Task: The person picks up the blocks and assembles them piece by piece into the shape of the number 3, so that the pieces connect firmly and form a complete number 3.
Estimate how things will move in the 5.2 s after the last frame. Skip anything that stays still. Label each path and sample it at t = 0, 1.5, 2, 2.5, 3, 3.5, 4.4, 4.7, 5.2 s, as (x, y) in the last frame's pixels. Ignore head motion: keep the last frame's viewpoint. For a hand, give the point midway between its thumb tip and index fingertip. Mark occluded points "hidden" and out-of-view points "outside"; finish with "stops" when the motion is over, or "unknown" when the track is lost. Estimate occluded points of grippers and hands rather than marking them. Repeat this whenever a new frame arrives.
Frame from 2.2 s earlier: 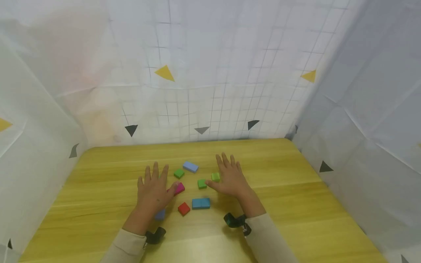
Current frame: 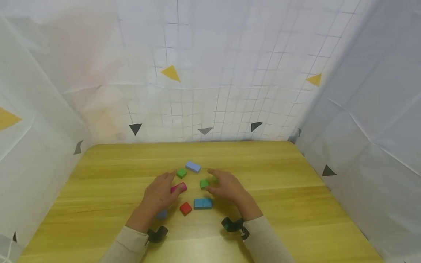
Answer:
left hand: (185, 180) (182, 192) (182, 192) (183, 192) (183, 192) (184, 191) stops
right hand: (211, 179) (209, 186) (209, 186) (210, 185) (210, 186) (210, 187) stops

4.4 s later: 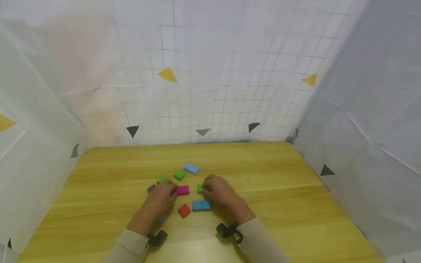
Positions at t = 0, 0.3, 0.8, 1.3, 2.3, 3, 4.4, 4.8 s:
right hand: (207, 190) (207, 190) (205, 189) (204, 190) (203, 190) (203, 190) (212, 180) (216, 178)

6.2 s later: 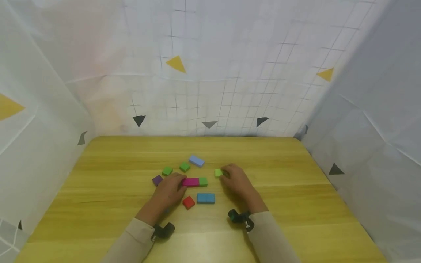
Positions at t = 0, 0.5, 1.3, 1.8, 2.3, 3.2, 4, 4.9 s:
lime square block: (218, 172) (215, 174) (212, 173) (210, 173) stops
right hand: (225, 173) (222, 174) (219, 173) (217, 174) (216, 175) (214, 175) (214, 175) (208, 176)

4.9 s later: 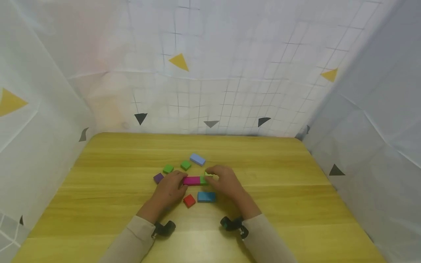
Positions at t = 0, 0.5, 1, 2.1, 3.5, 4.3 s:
right hand: (210, 175) (197, 192) (196, 204) (193, 208) (194, 203) (193, 203)

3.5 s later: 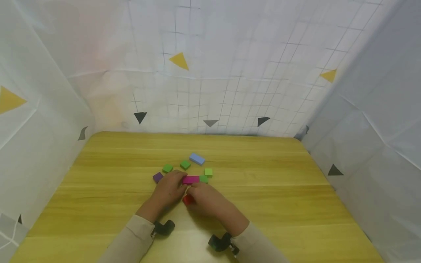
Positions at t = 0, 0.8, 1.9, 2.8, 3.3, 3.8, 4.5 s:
red square block: (188, 200) (187, 199) (183, 200) (187, 196) (192, 194) (197, 193) (202, 192)
right hand: (194, 202) (192, 202) (188, 202) (193, 197) (199, 196) (204, 196) (208, 195)

